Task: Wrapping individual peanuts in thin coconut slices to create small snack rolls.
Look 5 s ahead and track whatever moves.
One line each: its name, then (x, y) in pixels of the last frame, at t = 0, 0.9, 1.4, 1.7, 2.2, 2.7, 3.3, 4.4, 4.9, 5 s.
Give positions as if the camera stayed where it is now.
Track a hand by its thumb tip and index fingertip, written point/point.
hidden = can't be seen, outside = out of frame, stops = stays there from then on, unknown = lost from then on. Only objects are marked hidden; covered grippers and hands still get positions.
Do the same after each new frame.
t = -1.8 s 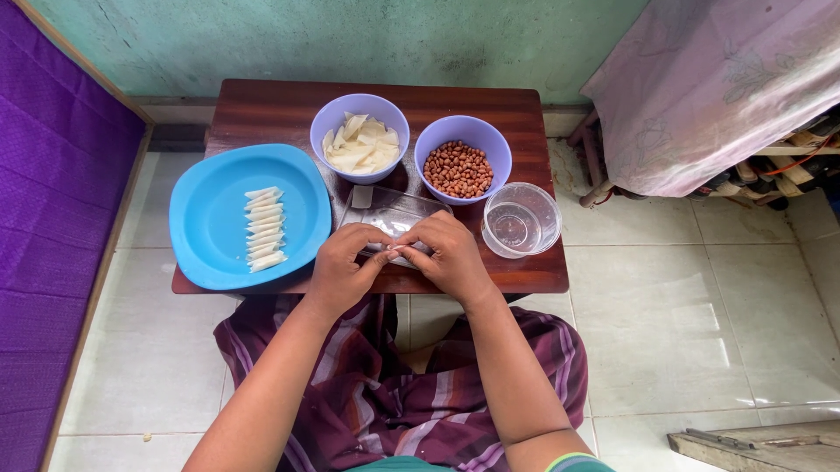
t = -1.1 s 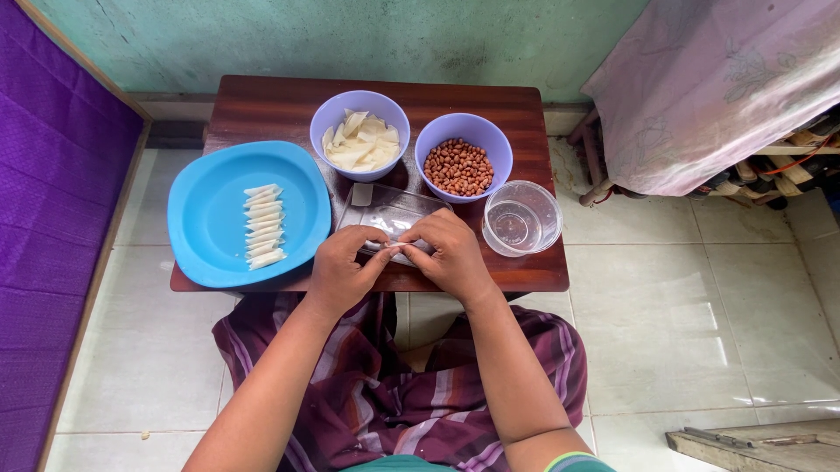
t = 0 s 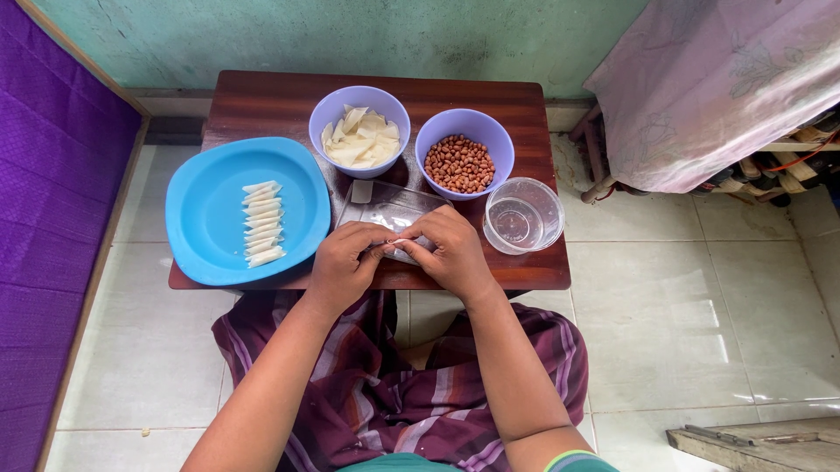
left hand: (392, 242)/(395, 242) (395, 247)/(398, 218) (400, 261)/(391, 248) (398, 261)/(391, 251) (395, 250)/(391, 246) stops

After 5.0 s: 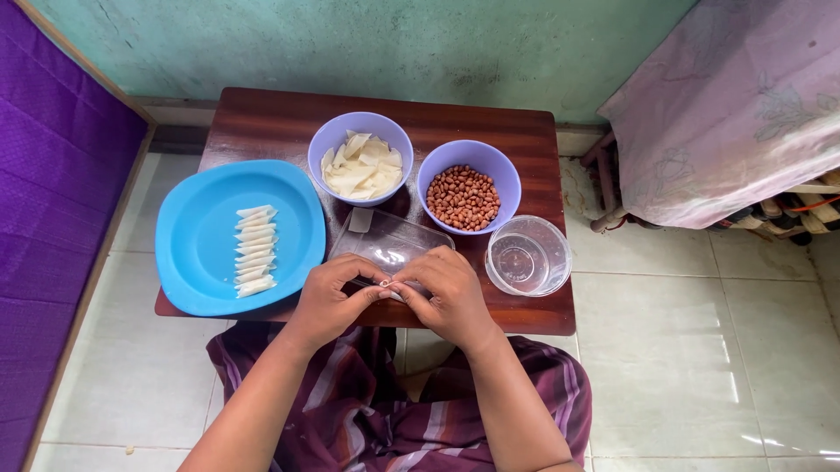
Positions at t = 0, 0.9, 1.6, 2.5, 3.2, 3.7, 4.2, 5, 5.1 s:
left hand: (390, 289)/(387, 283) (390, 289)/(389, 285) (389, 294)/(391, 285) (390, 301)/(390, 289) (388, 291)/(393, 280) (392, 292)/(397, 280) (395, 296)/(400, 280) (399, 307)/(409, 259) (398, 304)/(404, 252)

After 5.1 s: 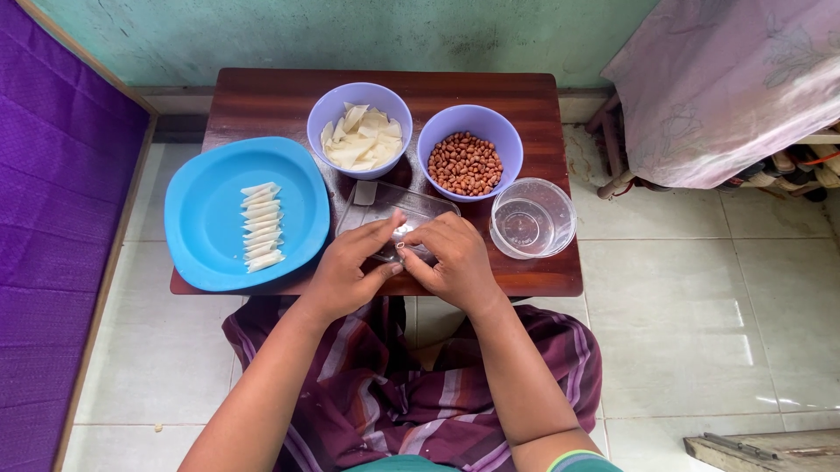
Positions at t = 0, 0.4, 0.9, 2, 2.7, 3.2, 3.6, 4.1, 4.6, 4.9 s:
left hand: (405, 267)/(407, 214) (396, 261)/(394, 246) (396, 269)/(394, 260) (394, 266)/(394, 255) (396, 264)/(399, 251) (401, 273)/(404, 242) (396, 266)/(398, 238) (397, 264)/(396, 250) stops
right hand: (400, 248)/(402, 241) (394, 251)/(399, 248) (392, 266)/(402, 256) (394, 264)/(399, 254) (394, 262)/(401, 249) (400, 254)/(398, 249) (403, 260)/(404, 254) (401, 263)/(401, 256) (399, 259)/(402, 253) (394, 262)/(399, 256)

